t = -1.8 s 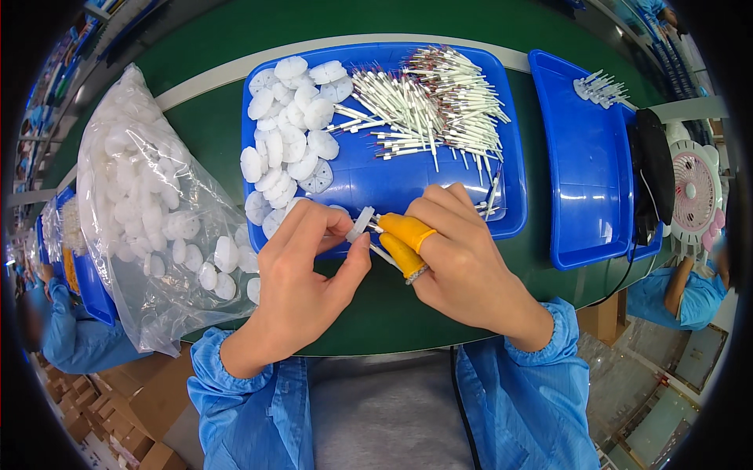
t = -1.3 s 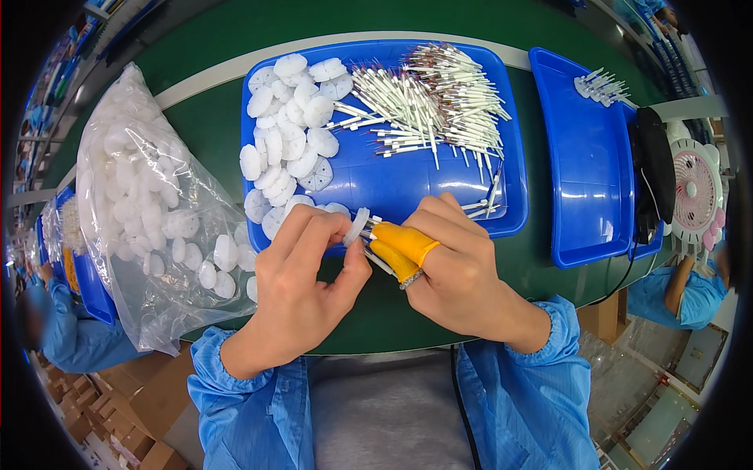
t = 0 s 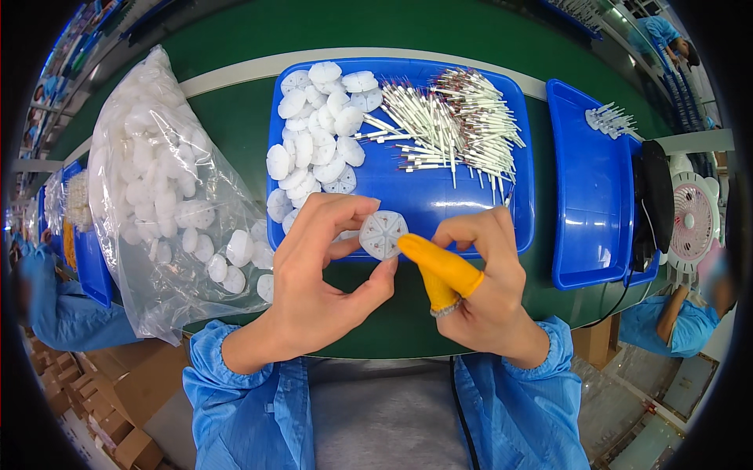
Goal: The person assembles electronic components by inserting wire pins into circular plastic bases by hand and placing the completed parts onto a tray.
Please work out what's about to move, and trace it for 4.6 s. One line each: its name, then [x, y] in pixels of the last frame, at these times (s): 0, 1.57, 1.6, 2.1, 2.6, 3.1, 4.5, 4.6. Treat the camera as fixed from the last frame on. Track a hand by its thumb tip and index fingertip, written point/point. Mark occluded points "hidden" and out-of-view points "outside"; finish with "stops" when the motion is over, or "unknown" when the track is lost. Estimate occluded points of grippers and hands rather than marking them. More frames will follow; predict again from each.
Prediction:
white round plastic base with pins: [384, 235] [402, 257] [402, 256] [400, 255] [401, 258] [401, 257] [456, 242] [535, 166]
right hand: [437, 292]/[415, 250] [451, 282]/[423, 240] [452, 282]/[425, 240] [451, 284]/[425, 243] [445, 287]/[416, 256] [446, 286]/[418, 258] [477, 238]/[482, 218] [559, 173]/[562, 156]

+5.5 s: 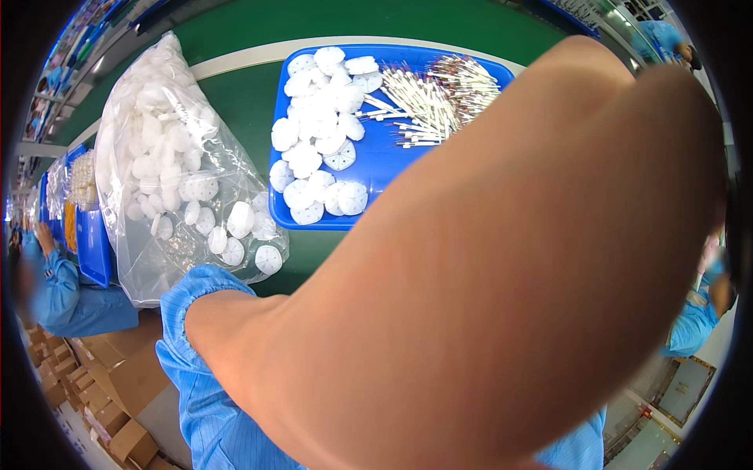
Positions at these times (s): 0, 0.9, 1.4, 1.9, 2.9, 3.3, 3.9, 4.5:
white round plastic base: [351, 197] [359, 179] [364, 193] [369, 200] [361, 189] [361, 193] [364, 199] [369, 206]
white wire pin: hidden [411, 182] [403, 210] [399, 208] [388, 213] [387, 220] [391, 227] hidden
white wire pin: hidden hidden hidden hidden hidden [418, 156] [390, 218] [385, 216]
left hand: [471, 221]/[466, 113] [363, 179]/[360, 171] [369, 197]/[370, 185] [368, 210]/[361, 196] [358, 203]/[359, 182] [362, 198]/[359, 187] [366, 204]/[365, 187] [370, 217]/[363, 201]
right hand: [576, 102]/[582, 100] [429, 218]/[416, 181] [424, 244]/[412, 208] [423, 244]/[409, 210] [410, 199]/[402, 187] [435, 179]/[433, 160] [419, 247]/[395, 215] [407, 247]/[392, 215]

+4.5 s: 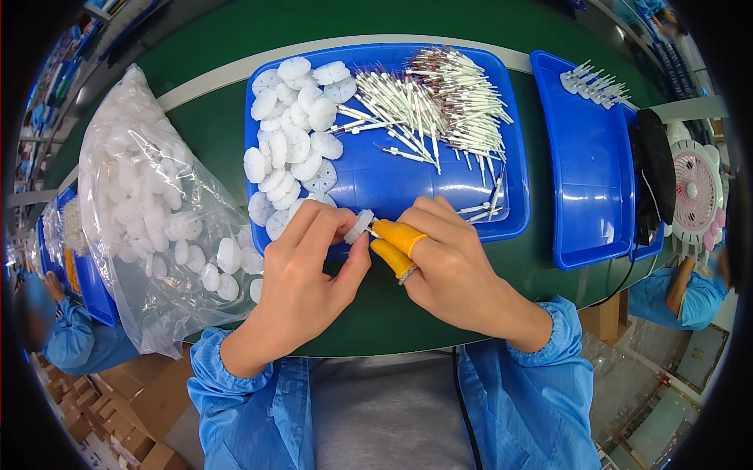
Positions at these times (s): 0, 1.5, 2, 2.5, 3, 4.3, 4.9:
white round plastic base: [359, 226] [352, 221] [358, 227] [353, 222] [348, 212] [354, 230] [338, 201]
white wire pin: hidden [386, 223] [374, 234] hidden hidden hidden hidden
white wire pin: hidden hidden hidden hidden [371, 151] [371, 239] hidden
left hand: [361, 239]/[351, 225] [355, 231]/[350, 213] [356, 240]/[350, 223] [348, 239]/[344, 221] [348, 224]/[344, 208] [353, 244]/[346, 231] [334, 212]/[330, 198]
right hand: [405, 265]/[385, 235] [428, 247]/[392, 221] [402, 267]/[384, 239] [391, 246]/[371, 226] [402, 168]/[392, 155] [398, 258]/[378, 234] [373, 146]/[368, 138]

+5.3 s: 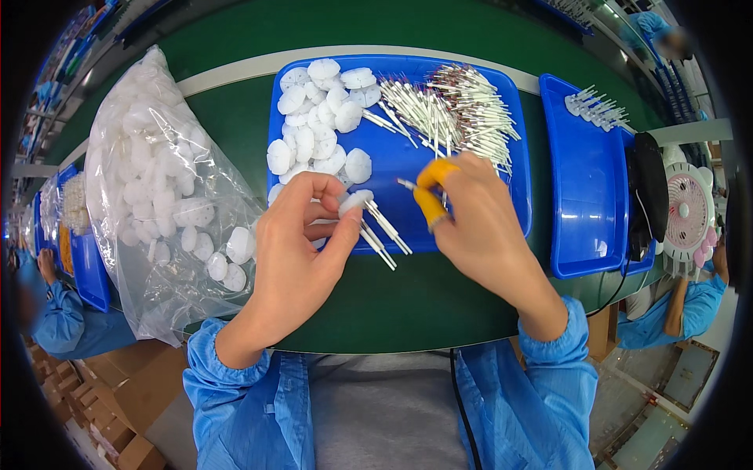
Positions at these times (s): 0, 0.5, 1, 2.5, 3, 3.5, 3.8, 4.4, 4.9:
white round plastic base: [355, 202] [373, 220] [375, 218] [373, 229] [378, 225] [381, 226] [380, 229] [386, 238] [391, 242]
white wire pin: [413, 187] [398, 234] [398, 226] [383, 236] hidden hidden hidden hidden hidden
left hand: [350, 209]/[343, 197] [370, 233]/[368, 215] [372, 232]/[359, 223] [365, 251]/[366, 232] [386, 251]/[374, 195] [384, 254]/[376, 193] [385, 258]/[375, 193] [386, 266]/[384, 201] [389, 269]/[392, 204]
right hand: [438, 210]/[426, 190] [432, 265]/[409, 234] [427, 262]/[413, 231] [404, 274]/[398, 251] [418, 262]/[399, 235] [425, 282]/[391, 259] [436, 285]/[412, 236] [440, 280]/[417, 236] [441, 280]/[422, 239]

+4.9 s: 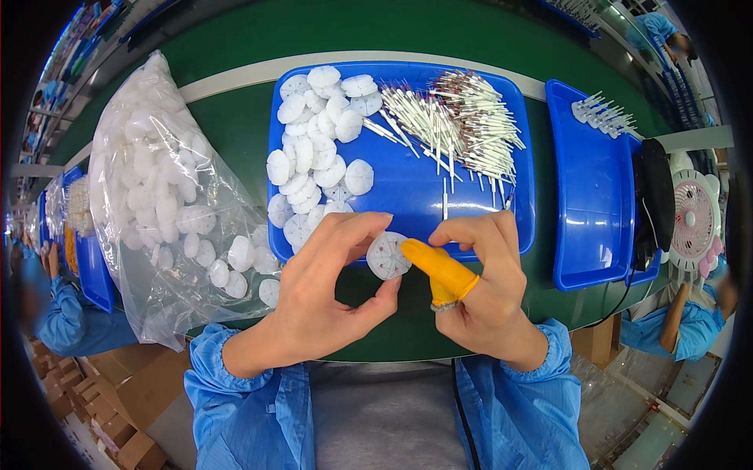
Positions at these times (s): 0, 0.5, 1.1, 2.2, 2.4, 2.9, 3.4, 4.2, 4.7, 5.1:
white round plastic base: [389, 255] [393, 258] [383, 252] [397, 256] [460, 246] [575, 127] [570, 105] stops
white round plastic base: [359, 176] [359, 176] [359, 176] [359, 176] [359, 176] [352, 185] [348, 208] [372, 224] [379, 232] [377, 232]
white wire pin: [445, 202] [445, 202] [445, 202] [445, 202] [445, 202] [445, 202] [445, 202] [413, 237] [397, 253] [398, 249]
left hand: [387, 282]/[390, 219] [391, 286]/[397, 224] [385, 282]/[385, 213] [391, 289]/[379, 199] [352, 211]/[337, 151] [349, 198]/[364, 170] [351, 215]/[353, 188] [371, 239]/[368, 219] [382, 243]/[380, 227] [373, 241]/[374, 222]
right hand: [439, 293]/[420, 253] [428, 304]/[403, 277] [437, 304]/[405, 276] [421, 279]/[420, 255] [461, 253]/[465, 233] [590, 126]/[587, 113] [569, 118]/[572, 112] [431, 252]/[418, 209] [421, 282]/[408, 257] [427, 280]/[411, 251]

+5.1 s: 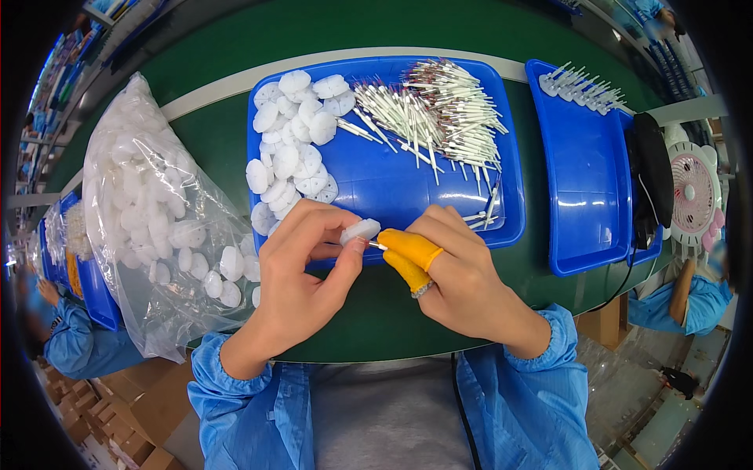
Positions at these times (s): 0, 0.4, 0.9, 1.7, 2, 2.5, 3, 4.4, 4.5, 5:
white round plastic base: [360, 231] [363, 232] [365, 246] [360, 234] stops
white wire pin: [382, 247] [381, 240] [375, 252] [391, 259] [393, 270] [394, 272] hidden hidden hidden hidden
white wire pin: hidden hidden hidden [450, 184] [383, 245] [389, 251] [393, 241] hidden hidden hidden
left hand: [357, 240]/[356, 222] [363, 245]/[354, 236] [361, 262]/[359, 242] [357, 242]/[356, 225] [364, 245]/[364, 227] [363, 248]/[361, 234] [362, 244]/[354, 230] [357, 244]/[348, 234] stops
right hand: [416, 276]/[396, 247] [407, 275]/[391, 241] [399, 286]/[398, 268] [483, 202]/[473, 181] [421, 273]/[392, 241] [421, 278]/[400, 248] [423, 269]/[404, 237] [414, 279]/[396, 244] [411, 271]/[387, 243] [418, 274]/[401, 241]

